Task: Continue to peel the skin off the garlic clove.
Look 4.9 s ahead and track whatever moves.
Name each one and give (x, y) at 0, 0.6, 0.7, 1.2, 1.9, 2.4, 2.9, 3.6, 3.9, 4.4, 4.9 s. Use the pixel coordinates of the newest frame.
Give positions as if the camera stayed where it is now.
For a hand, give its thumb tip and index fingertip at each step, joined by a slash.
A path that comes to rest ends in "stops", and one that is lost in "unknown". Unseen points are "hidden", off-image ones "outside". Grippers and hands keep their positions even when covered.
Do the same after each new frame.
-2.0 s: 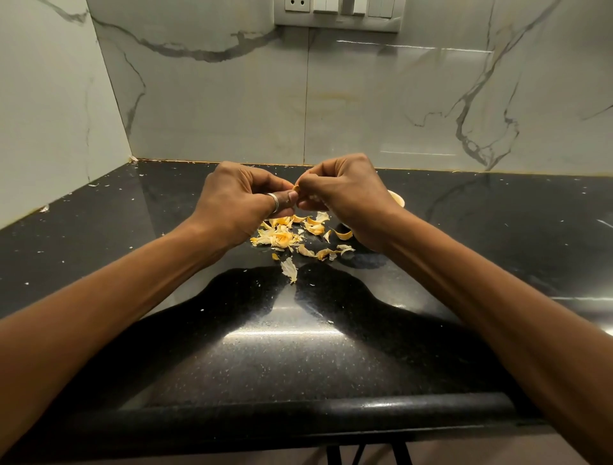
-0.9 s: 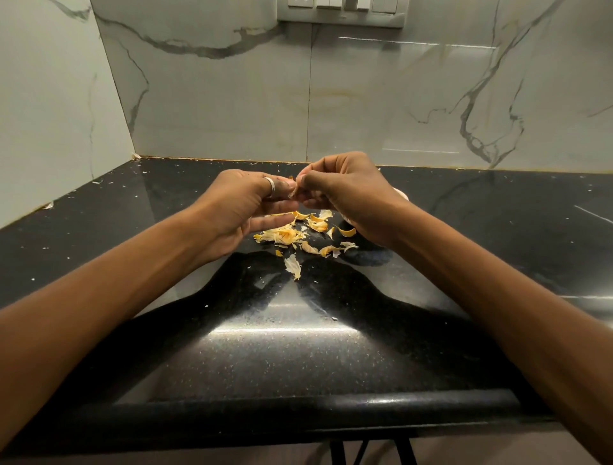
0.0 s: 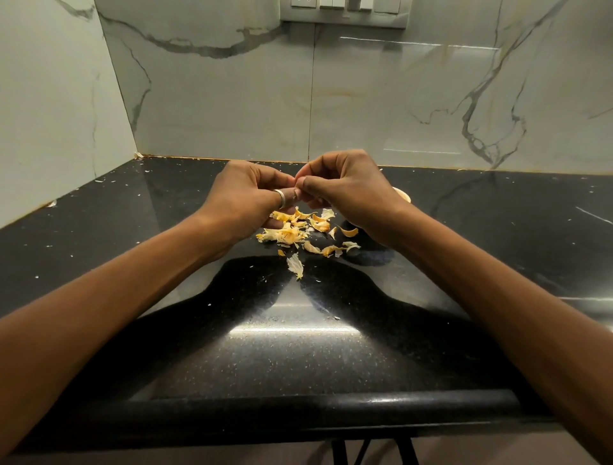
small garlic clove: (295, 184) (297, 185) (297, 185) (299, 184) (303, 185) (299, 183) (299, 184) (301, 182) (300, 184) (302, 184) (297, 170)
left hand: (297, 193)/(297, 184) (294, 196)/(295, 187) (295, 195)/(295, 188) (291, 195)/(295, 188) (295, 191)/(297, 185) (293, 189)/(296, 183) (291, 189)/(297, 182) (301, 188)/(298, 171) (301, 190)/(298, 172) (301, 192)/(299, 174) (301, 186)/(300, 165)
right hand: (304, 184)/(300, 184) (308, 183)/(302, 187) (308, 184)/(302, 188) (309, 189)/(300, 189) (301, 189)/(297, 202) (309, 184)/(300, 194) (308, 184)/(301, 191) (306, 184)/(302, 193) (306, 186)/(300, 189) (306, 183)/(301, 194) (307, 177)/(306, 187)

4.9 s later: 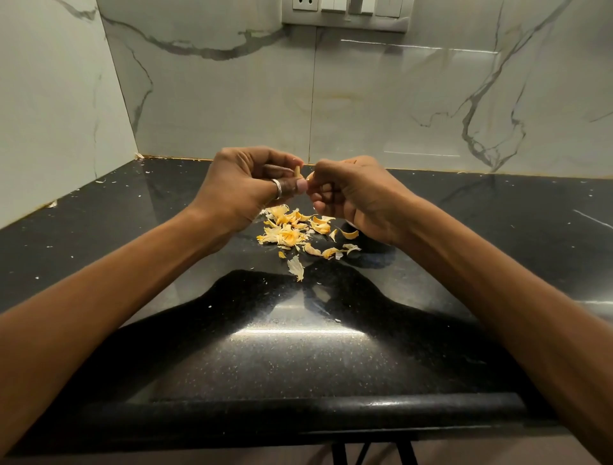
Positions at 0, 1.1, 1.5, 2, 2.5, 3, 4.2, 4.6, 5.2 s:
left hand: (303, 189)/(301, 167) (294, 188)/(294, 184) (290, 179)/(294, 185) (286, 174)/(287, 179) (300, 177)/(299, 173) (303, 178)/(297, 181) (297, 175)/(292, 183) (295, 178)/(288, 191) (289, 171)/(289, 171)
right hand: (308, 179)/(307, 189) (310, 174)/(305, 179) (310, 178)/(302, 180) (312, 178)/(302, 178) (308, 171)/(305, 178) (305, 181)/(302, 183) (305, 175)/(302, 173) stops

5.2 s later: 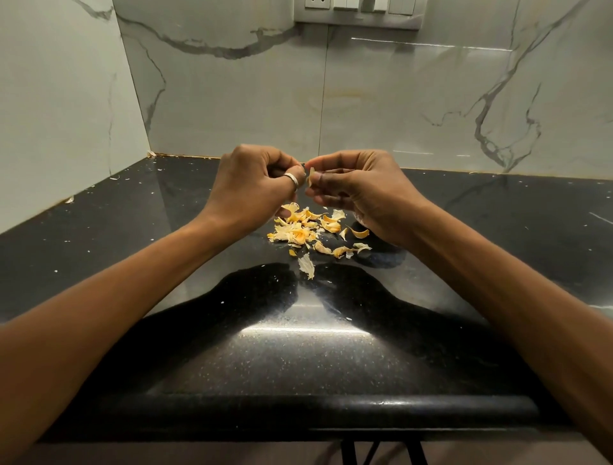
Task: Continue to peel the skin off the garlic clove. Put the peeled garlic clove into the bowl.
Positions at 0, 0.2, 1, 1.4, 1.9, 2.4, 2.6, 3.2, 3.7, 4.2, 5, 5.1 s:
small garlic clove: (310, 177) (309, 180) (306, 185) (309, 176) (312, 174) (306, 177) (307, 178) (307, 184) (309, 173) (335, 154) hidden hidden
left hand: (301, 169)/(301, 170) (303, 174)/(301, 178) (296, 183)/(303, 191) (297, 176)/(303, 186) (286, 165)/(296, 186) (297, 173)/(302, 179) (298, 172)/(302, 180) (300, 181)/(303, 188) (293, 175)/(300, 186) (292, 176)/(296, 189) (305, 198)/(287, 199) (306, 199)/(286, 201)
right hand: (317, 182)/(310, 174) (314, 184)/(312, 179) (314, 190)/(311, 185) (320, 182)/(312, 168) (319, 176)/(314, 167) (314, 184)/(313, 175) (312, 190)/(311, 179) (314, 191)/(309, 181) (319, 185)/(312, 175) (341, 159)/(339, 156) (354, 209)/(346, 203) (354, 217)/(341, 212)

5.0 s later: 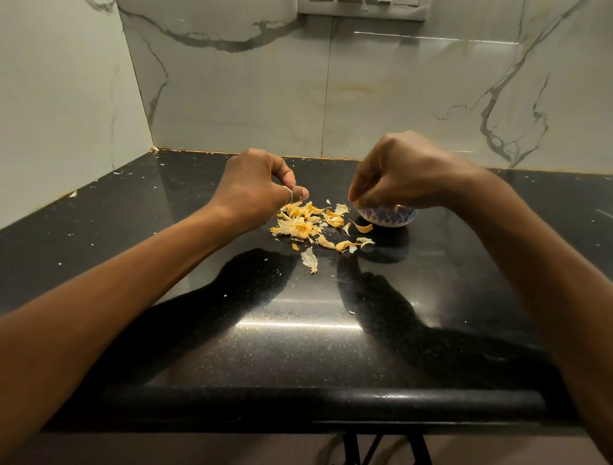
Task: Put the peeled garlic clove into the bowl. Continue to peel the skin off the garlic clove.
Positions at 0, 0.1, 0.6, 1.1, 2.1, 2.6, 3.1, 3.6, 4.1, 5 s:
curved slender garlic clove: (364, 228) (364, 228) (348, 226) (341, 211) (324, 176) (323, 173) (319, 176) (316, 171) (316, 177) (311, 175)
left hand: (309, 192)/(291, 193) (309, 193)/(289, 195) (310, 195)/(294, 190) (305, 188)/(314, 179) (320, 175)/(318, 185) (313, 178)/(317, 177) (316, 177)/(314, 177) (309, 172)/(310, 173) (309, 179)/(313, 181) (300, 176)/(307, 185)
right hand: (358, 203)/(349, 197) (358, 212)/(345, 207) (353, 222)/(343, 220) (338, 179)/(325, 177) (323, 177)/(315, 166) (324, 180)/(319, 176) (317, 180)/(314, 183) (327, 177)/(320, 172) (329, 185)/(316, 182) (314, 183)/(309, 177)

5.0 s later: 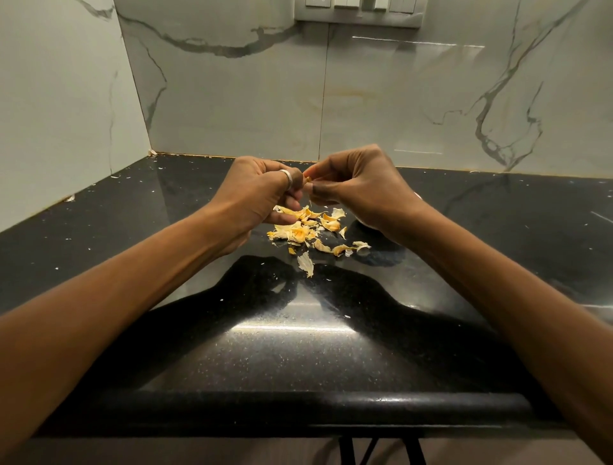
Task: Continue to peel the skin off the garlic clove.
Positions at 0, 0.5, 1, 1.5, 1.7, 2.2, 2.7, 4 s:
curved slender garlic clove: (307, 180) (320, 169) (312, 177) (311, 188) (311, 186) (310, 180) (310, 176) (317, 173)
left hand: (297, 181)/(304, 189) (290, 178)/(297, 190) (297, 178)/(303, 178) (309, 183)/(307, 185) (310, 183)/(305, 186) (312, 182)/(308, 181) (313, 182)/(309, 186) (297, 179)/(303, 179)
right hand: (311, 188)/(306, 181) (324, 174)/(321, 168) (324, 181)/(312, 178) (315, 186)/(311, 184) (314, 186)/(311, 179) (315, 185)/(309, 181) (317, 185)/(306, 183) (325, 178)/(315, 177)

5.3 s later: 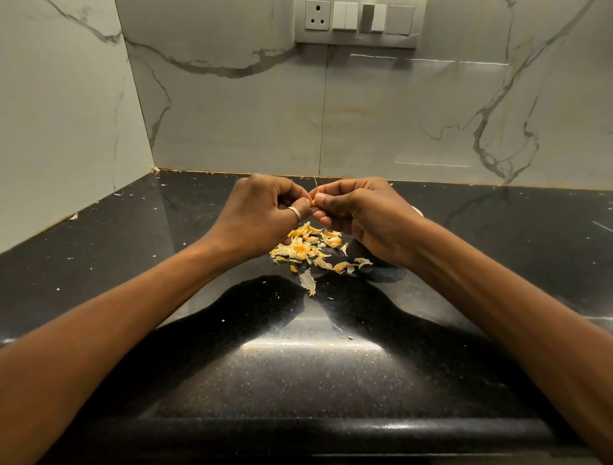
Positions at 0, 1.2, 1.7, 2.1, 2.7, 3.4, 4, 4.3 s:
left hand: (308, 199)/(309, 201) (296, 190)/(291, 197) (315, 200)/(314, 184) (308, 192)/(303, 195) (297, 192)/(303, 201) (301, 196)/(308, 205) (303, 193)/(307, 193) (310, 193)/(308, 194)
right hand: (321, 204)/(311, 200) (319, 201)/(309, 213) (320, 199)/(315, 209) (314, 205)/(309, 200) (319, 198)/(312, 194) (313, 196)/(311, 189) (313, 208)/(314, 198) (317, 207)/(311, 203)

